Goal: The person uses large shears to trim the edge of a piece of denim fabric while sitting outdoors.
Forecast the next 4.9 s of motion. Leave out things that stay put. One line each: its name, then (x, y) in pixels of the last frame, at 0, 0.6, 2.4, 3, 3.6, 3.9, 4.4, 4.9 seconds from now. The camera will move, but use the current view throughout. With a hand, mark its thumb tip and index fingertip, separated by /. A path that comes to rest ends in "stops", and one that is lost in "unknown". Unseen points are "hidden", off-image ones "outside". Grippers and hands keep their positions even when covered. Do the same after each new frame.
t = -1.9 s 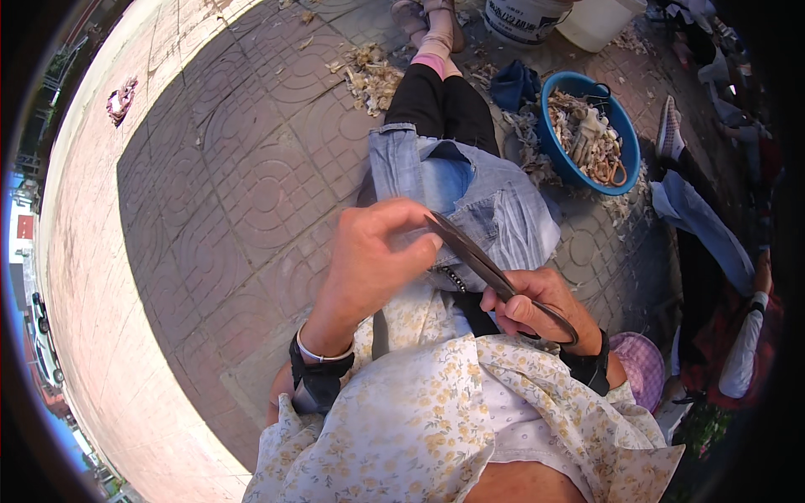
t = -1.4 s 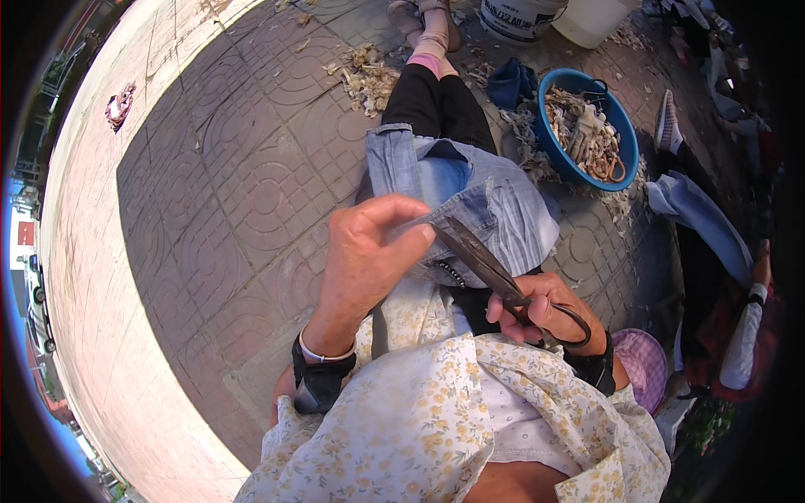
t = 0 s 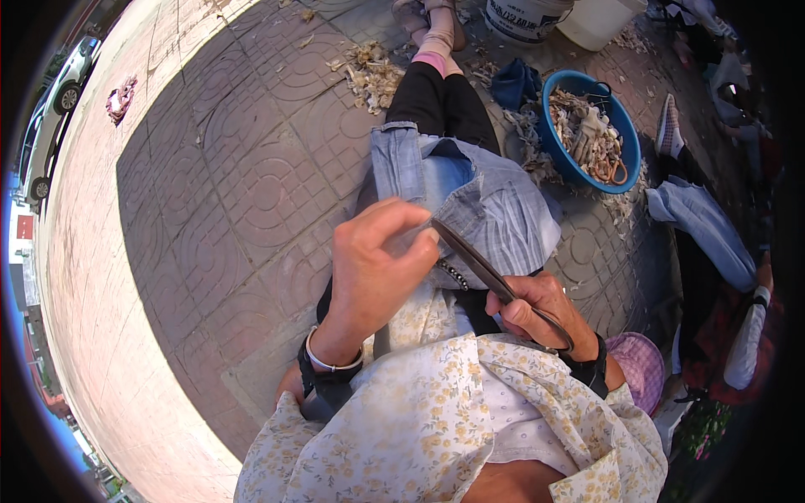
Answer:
large dark metal shears: (498, 285) (493, 272) (482, 187) (466, 173) (512, 275) (502, 281) (493, 282) (495, 282)
light blue denim garment: (465, 205) (478, 197) (408, 179) (394, 175) (462, 194) stops
left hand: (423, 231)/(423, 226) (435, 231)/(431, 222) (423, 212)/(425, 210) (410, 206)/(410, 208) (416, 223)/(417, 209) (413, 230)/(414, 216) stops
right hand: (506, 309)/(498, 317) (513, 286)/(482, 305) (508, 185)/(472, 206) (485, 176)/(460, 198) (545, 299)/(495, 299) (532, 303)/(489, 305) (522, 306)/(486, 311) (522, 299)/(487, 311)

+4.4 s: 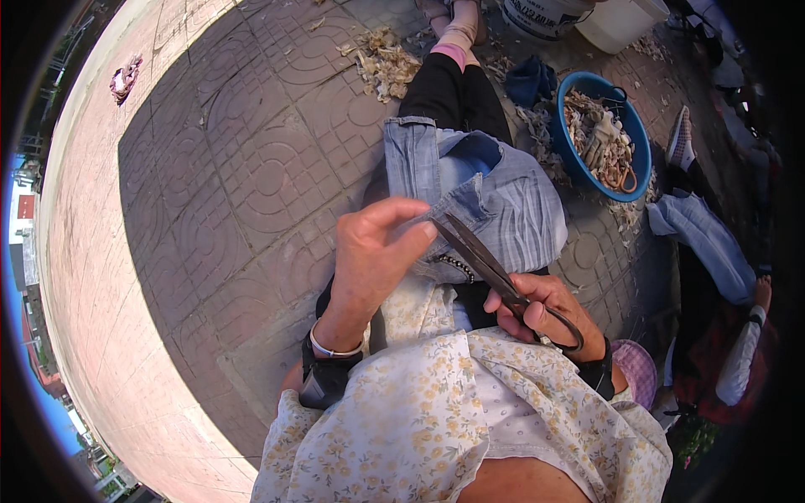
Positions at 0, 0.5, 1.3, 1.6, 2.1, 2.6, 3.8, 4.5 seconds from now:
large dark metal shears: (504, 285) (506, 286) (504, 285) (503, 283) (485, 269) (482, 269) (488, 268) (499, 264)
light blue denim garment: (474, 196) (475, 196) (477, 196) (478, 198) (489, 194) (497, 202) (483, 189) (476, 190)
left hand: (427, 230)/(425, 215) (426, 232)/(426, 215) (424, 231)/(421, 217) (428, 227)/(429, 221) (427, 227)/(423, 218) (448, 251)/(447, 244) (437, 220)/(437, 213) (442, 219)/(440, 212)
right hand: (533, 313)/(495, 313) (533, 305)/(496, 313) (534, 294)/(493, 313) (515, 304)/(492, 307) (486, 298)/(488, 299) (483, 294)/(482, 297) (503, 294)/(488, 282) (512, 287)/(490, 283)

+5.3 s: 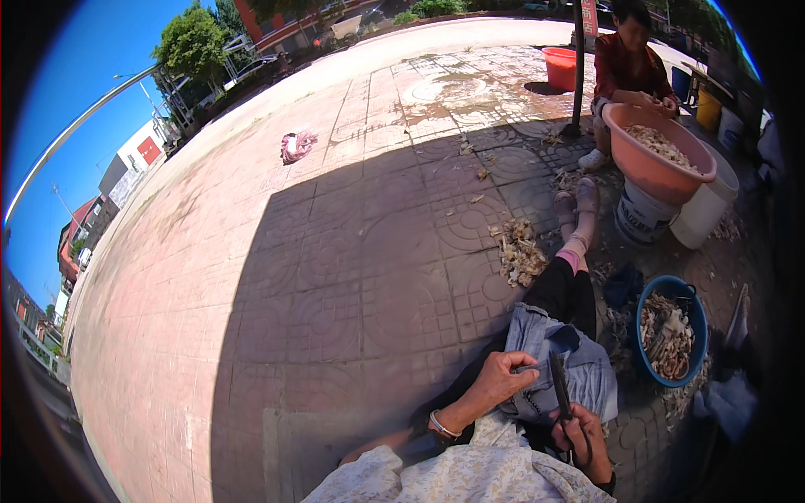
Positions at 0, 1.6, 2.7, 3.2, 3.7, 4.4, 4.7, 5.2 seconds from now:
large dark metal shears: (563, 404) (568, 416) (560, 419) (560, 418) (560, 422) (571, 417) (567, 422) (562, 423)
right hand: (570, 415)/(554, 419) (585, 428)/(551, 431) (578, 429)/(548, 439) (579, 427)/(548, 439) (562, 434)/(546, 441) (585, 427)/(555, 435) (581, 434)/(552, 443) (577, 436)/(549, 445)

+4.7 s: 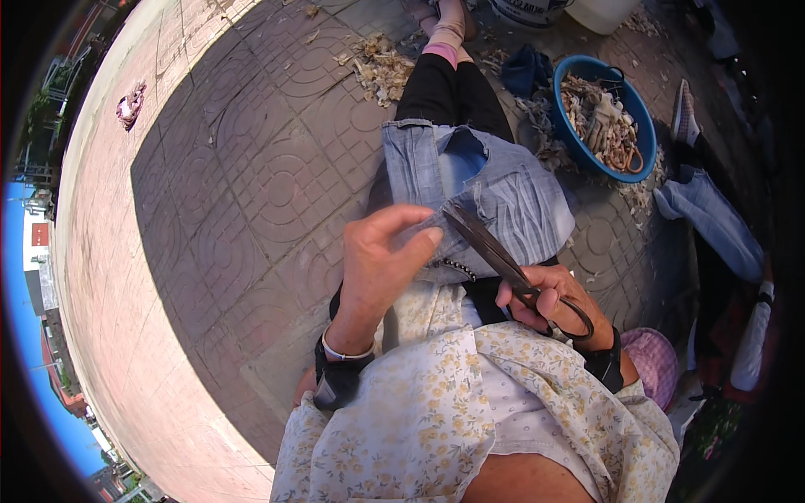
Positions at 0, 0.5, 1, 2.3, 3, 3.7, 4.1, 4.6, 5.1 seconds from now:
large dark metal shears: (516, 277) (509, 281) (508, 279) (520, 263) (511, 282) (510, 280) (510, 282) (520, 256) (516, 284)
left hand: (430, 233)/(432, 221) (430, 235)/(430, 221) (430, 232)/(431, 219) (432, 232)/(430, 221) (434, 234)/(433, 221) (430, 238)/(427, 221) (433, 234)/(434, 225) (460, 253)/(460, 245) (429, 234)/(430, 220)
right hand: (544, 298)/(506, 307) (539, 304)/(505, 312) (537, 300)/(503, 312) (558, 284)/(510, 297) (548, 302)/(506, 314) (545, 293)/(506, 316) (528, 301)/(506, 314) (530, 284)/(506, 292) (545, 304)/(503, 312)

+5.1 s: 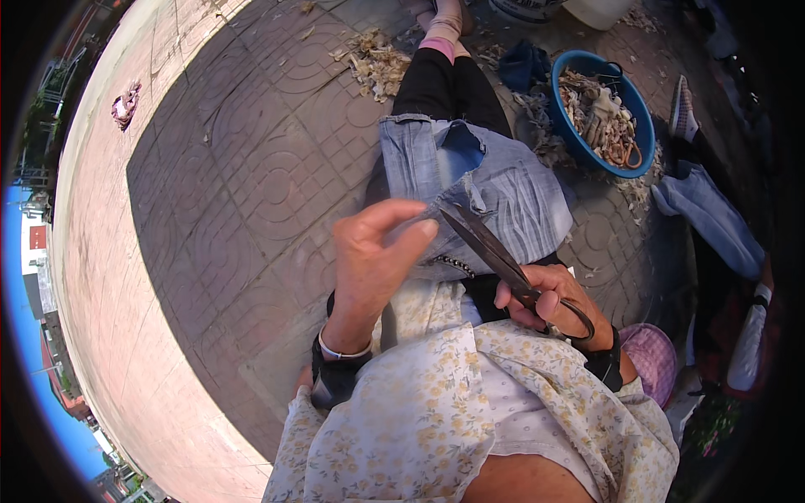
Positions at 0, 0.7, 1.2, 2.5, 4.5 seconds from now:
large dark metal shears: (517, 279) (509, 281) (510, 261) (507, 279) (504, 286)
left hand: (428, 229)/(429, 215) (429, 235)/(427, 219) (468, 262)/(470, 253) (426, 229)/(424, 212) (423, 236)/(424, 222)
right hand: (547, 300)/(504, 308) (535, 303)/(507, 315) (537, 282)/(504, 298) (534, 295)/(505, 313) (530, 304)/(501, 319)

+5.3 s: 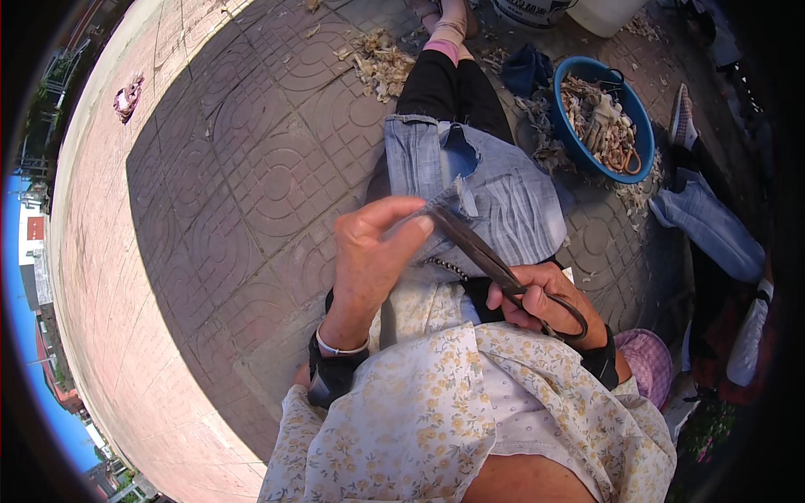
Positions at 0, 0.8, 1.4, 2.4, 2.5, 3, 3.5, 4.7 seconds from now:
left hand: (424, 225)/(427, 212) (427, 230)/(426, 216) (427, 229)/(430, 217) (428, 224)/(427, 214) (429, 225)/(428, 213) (429, 227)/(426, 215) (427, 225)/(426, 217) (411, 233)/(401, 204)
right hand: (531, 292)/(499, 309) (533, 290)/(509, 300) (538, 282)/(522, 302) (533, 280)/(505, 301) (538, 280)/(506, 301) (531, 283)/(504, 304) (527, 281)/(508, 301) (513, 281)/(490, 295)

